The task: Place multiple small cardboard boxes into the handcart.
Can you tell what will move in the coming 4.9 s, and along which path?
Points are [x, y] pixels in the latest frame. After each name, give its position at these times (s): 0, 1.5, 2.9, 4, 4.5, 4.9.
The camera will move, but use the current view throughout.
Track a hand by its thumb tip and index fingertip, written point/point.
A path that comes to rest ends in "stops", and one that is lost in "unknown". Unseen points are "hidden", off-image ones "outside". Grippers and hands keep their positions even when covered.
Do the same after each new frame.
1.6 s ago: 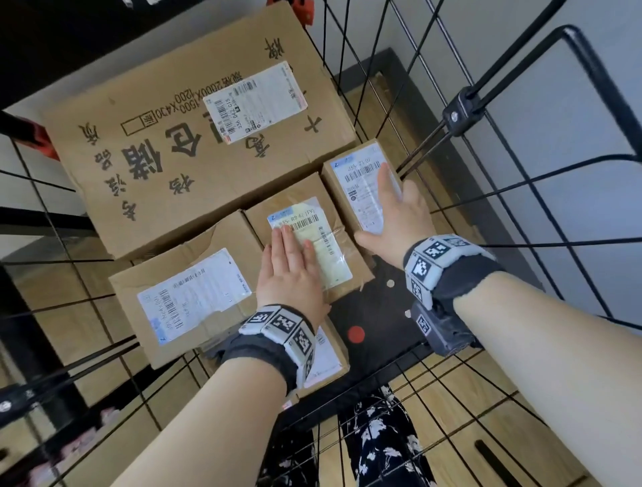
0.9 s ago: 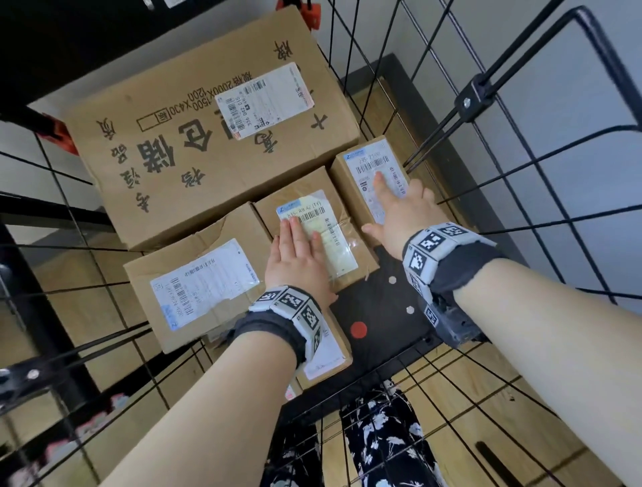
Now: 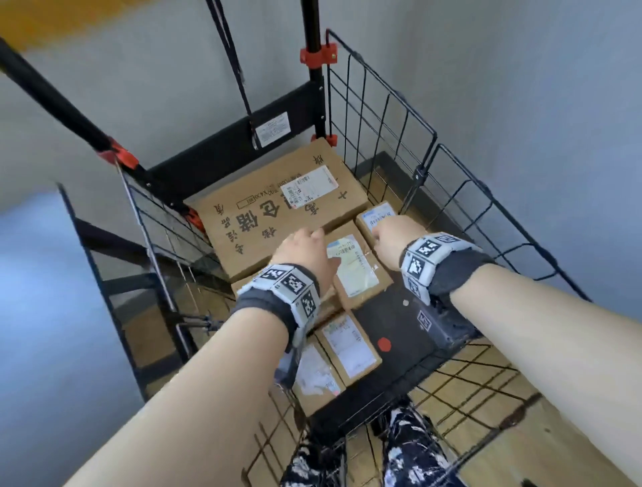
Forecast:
cardboard box with torn white label: hidden hidden hidden hidden outside [273, 271]
small creased cardboard box: hidden hidden outside hidden outside [401, 232]

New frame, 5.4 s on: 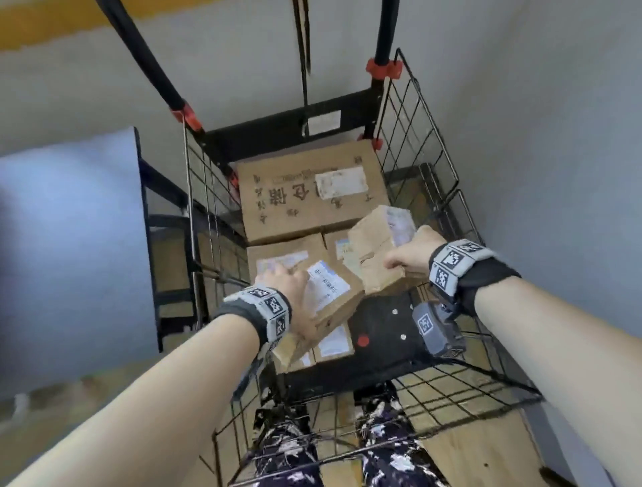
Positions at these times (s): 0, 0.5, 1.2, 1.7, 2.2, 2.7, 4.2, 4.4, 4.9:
cardboard box with torn white label: [319, 299] [315, 326] [306, 329] [304, 322] [302, 316] [302, 323] stops
small creased cardboard box: [384, 248] [366, 289] [348, 304] [345, 360] [342, 354] [370, 344] [368, 312] [368, 312] [367, 325]
left hand: [322, 339]/[303, 278] [294, 353]/[308, 310] [293, 335]/[290, 320] unknown
right hand: [386, 266]/[411, 248] [368, 304]/[387, 277] [357, 327]/[356, 280] [359, 365]/[332, 336] [352, 366]/[334, 329] [388, 349]/[367, 318] [370, 309]/[389, 309] [371, 320]/[387, 316] [355, 304]/[359, 300]

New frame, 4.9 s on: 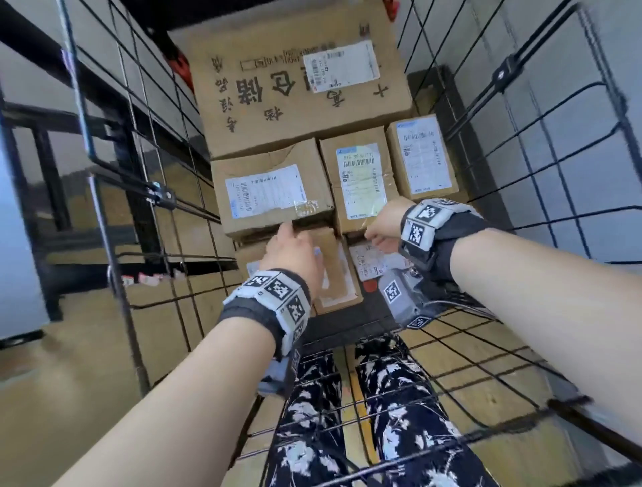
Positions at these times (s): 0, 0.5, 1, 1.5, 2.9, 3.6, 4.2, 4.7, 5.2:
taped cardboard box with long shipping label: hidden outside outside outside outside hidden hidden [404, 93] [322, 138]
left hand: [314, 248]/[304, 237] [180, 154]/[193, 127] unknown
right hand: [368, 234]/[370, 231] [293, 156]/[313, 158] unknown

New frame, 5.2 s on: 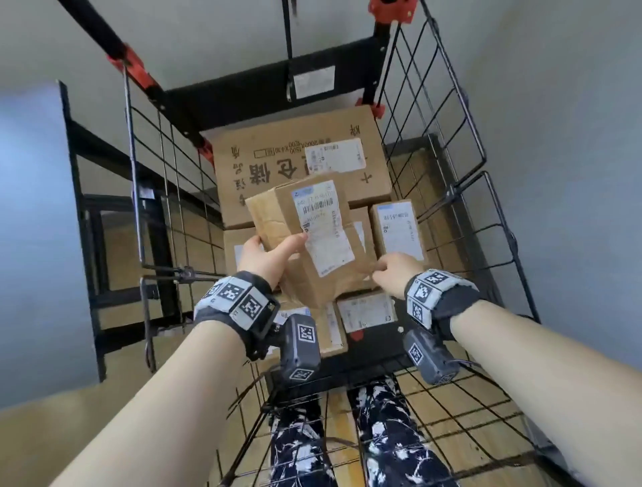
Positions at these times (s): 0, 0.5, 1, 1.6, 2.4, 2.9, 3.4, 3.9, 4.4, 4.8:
small creased cardboard box: [366, 310] [365, 308] [370, 314] [355, 275] [358, 249] [360, 232] stops
taped cardboard box with long shipping label: [311, 239] [304, 227] [291, 228] [256, 239] [300, 280] [331, 328] [355, 353] [394, 342] [381, 333] [376, 332]
left hand: [308, 234]/[289, 237] [292, 235]/[281, 240] [274, 242]/[277, 246] [239, 245]/[254, 255] [307, 289]/[261, 258] [324, 355]/[297, 318] [322, 349]/[313, 320] [335, 352]/[319, 328] [322, 343]/[314, 313] [321, 343]/[315, 313]
right hand: [376, 274]/[376, 277] [358, 314]/[354, 295] [361, 315]/[354, 296] [351, 260]/[358, 261] [286, 263]/[326, 207] [308, 317]/[336, 268] [329, 333]/[357, 293] [359, 317]/[395, 288] [351, 313]/[386, 301] [360, 304]/[382, 296]

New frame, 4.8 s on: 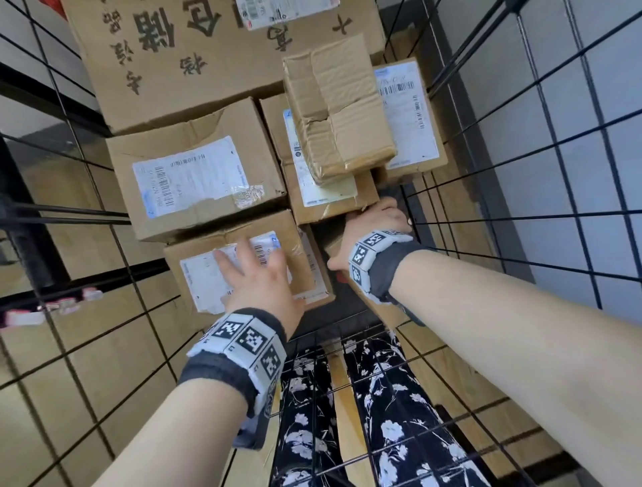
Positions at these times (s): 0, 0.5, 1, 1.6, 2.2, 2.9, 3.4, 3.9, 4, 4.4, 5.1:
small creased cardboard box: [338, 108] [338, 108] [338, 108] [338, 108] [338, 108] [338, 108] [338, 108] [324, 105] [304, 108] [348, 255] [371, 298]
taped cardboard box with long shipping label: [371, 269] [373, 266] [364, 293] [353, 331] [375, 267] [357, 266] [337, 265] stops
left hand: [295, 294]/[282, 254] [296, 293]/[280, 254] [294, 297]/[280, 256] [258, 307]/[276, 256] [264, 305]/[278, 261] unknown
right hand: [347, 234]/[375, 220] [334, 240]/[363, 227] [322, 259]/[352, 238] [327, 291]/[351, 231] [353, 276]/[340, 257] unknown

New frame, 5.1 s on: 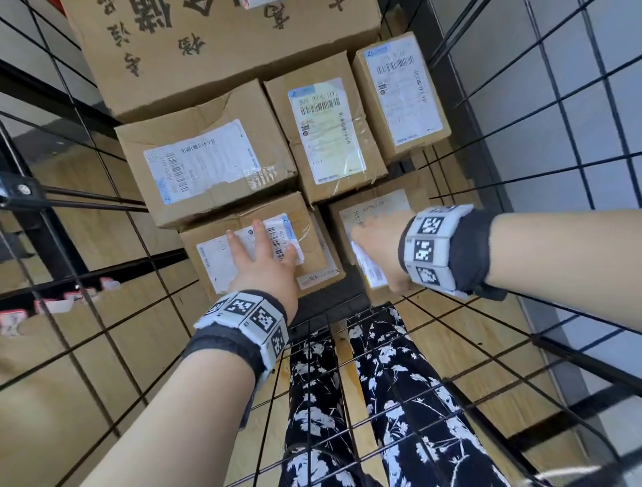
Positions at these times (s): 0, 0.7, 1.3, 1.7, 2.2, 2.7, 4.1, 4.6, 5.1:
cardboard box with torn white label: [254, 250] [254, 250] [252, 248] [249, 269] [322, 294] [410, 255] [430, 220] [434, 219] [601, 325]

